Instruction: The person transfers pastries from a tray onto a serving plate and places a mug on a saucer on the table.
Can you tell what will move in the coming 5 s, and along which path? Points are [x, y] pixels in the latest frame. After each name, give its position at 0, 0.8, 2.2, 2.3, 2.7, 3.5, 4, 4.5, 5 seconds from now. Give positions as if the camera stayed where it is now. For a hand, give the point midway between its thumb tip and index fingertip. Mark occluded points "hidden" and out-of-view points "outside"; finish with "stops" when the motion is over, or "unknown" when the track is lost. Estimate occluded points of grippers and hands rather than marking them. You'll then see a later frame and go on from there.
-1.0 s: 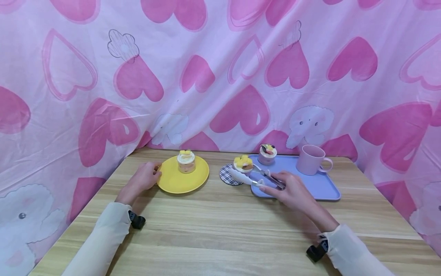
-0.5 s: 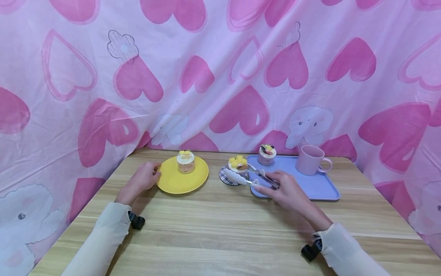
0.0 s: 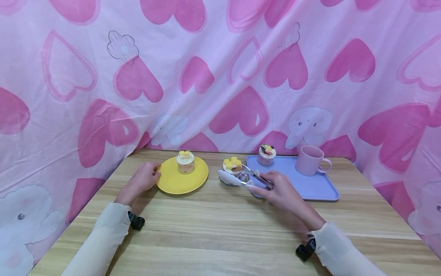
metal tongs with white tips: [247, 179] [238, 177] [222, 173] [222, 173] [219, 173] [211, 175] [209, 178] [219, 182] [209, 184]
cupcake with yellow fruit chunks: [233, 168] [227, 169] [211, 167] [210, 167] [207, 165] [197, 167] [193, 170] [190, 173] [177, 176]
cream cupcake with yellow bow: [185, 162] [185, 162] [185, 162] [185, 162] [185, 162] [185, 162] [182, 160] [181, 160] [177, 160]
right hand: [254, 182] [244, 180] [227, 176] [227, 176] [224, 176] [215, 179] [214, 183] [224, 187] [214, 189]

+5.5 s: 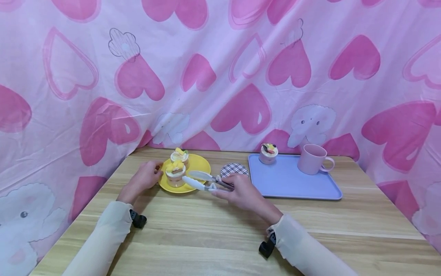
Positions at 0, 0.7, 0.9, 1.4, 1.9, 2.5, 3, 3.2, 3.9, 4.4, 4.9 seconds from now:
metal tongs with white tips: [211, 183] [220, 180] [225, 179] [239, 175] [251, 174] [269, 170] [276, 165] [280, 163] [284, 164] stops
right hand: [214, 188] [227, 186] [231, 186] [245, 182] [258, 181] [274, 178] [281, 172] [284, 170] [290, 170] stops

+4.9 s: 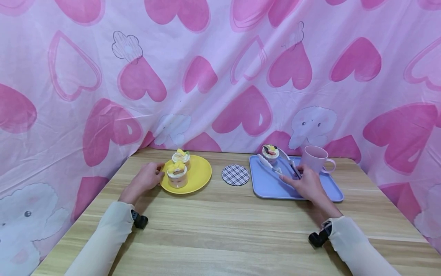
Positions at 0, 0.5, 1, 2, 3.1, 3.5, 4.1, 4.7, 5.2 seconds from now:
metal tongs with white tips: [284, 167] [284, 168] [283, 168] [280, 165] [264, 169] [256, 172] [251, 174] [243, 176] [238, 176]
cupcake with chocolate and berries: [270, 155] [270, 155] [269, 154] [264, 151] [246, 155] [237, 159] [231, 161] [225, 163] [219, 163]
right hand: [290, 174] [290, 175] [290, 173] [285, 169] [269, 172] [261, 174] [256, 176] [249, 177] [243, 178]

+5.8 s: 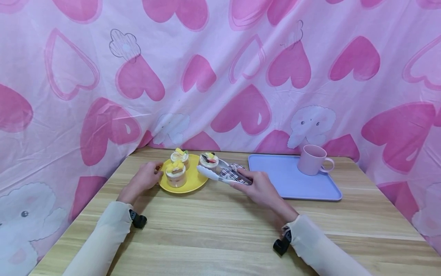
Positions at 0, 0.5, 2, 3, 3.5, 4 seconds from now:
metal tongs with white tips: [227, 175] [222, 175] [216, 175] [219, 176] [225, 176] [237, 178]
cupcake with chocolate and berries: [209, 163] [205, 164] [196, 165] stops
right hand: [233, 177] [228, 177] [221, 176] [226, 178] [233, 178] [243, 181]

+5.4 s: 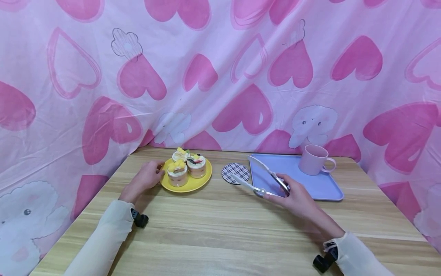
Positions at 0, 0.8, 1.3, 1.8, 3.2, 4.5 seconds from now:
metal tongs with white tips: [265, 183] [279, 179] [289, 182] [299, 186] [318, 198] [317, 198]
left hand: [163, 168] [163, 168] [163, 168] [163, 168] [163, 168] [163, 149]
right hand: [271, 185] [282, 182] [291, 190] [300, 191] [321, 203] [323, 169]

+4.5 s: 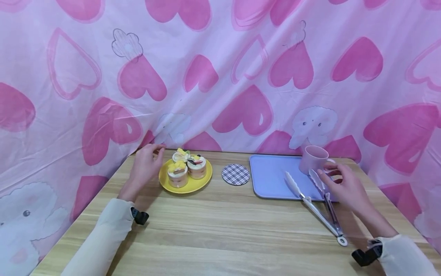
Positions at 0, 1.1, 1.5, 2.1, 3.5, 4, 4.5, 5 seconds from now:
pink mug: [314, 160] [314, 160] [314, 160] [313, 160] [313, 160] [314, 156] [315, 153] [306, 152]
left hand: [164, 149] [216, 162] [227, 171] [231, 178] stops
right hand: [323, 170] [327, 152] [330, 154] [331, 159] [328, 166] [330, 161] [332, 156] [323, 150]

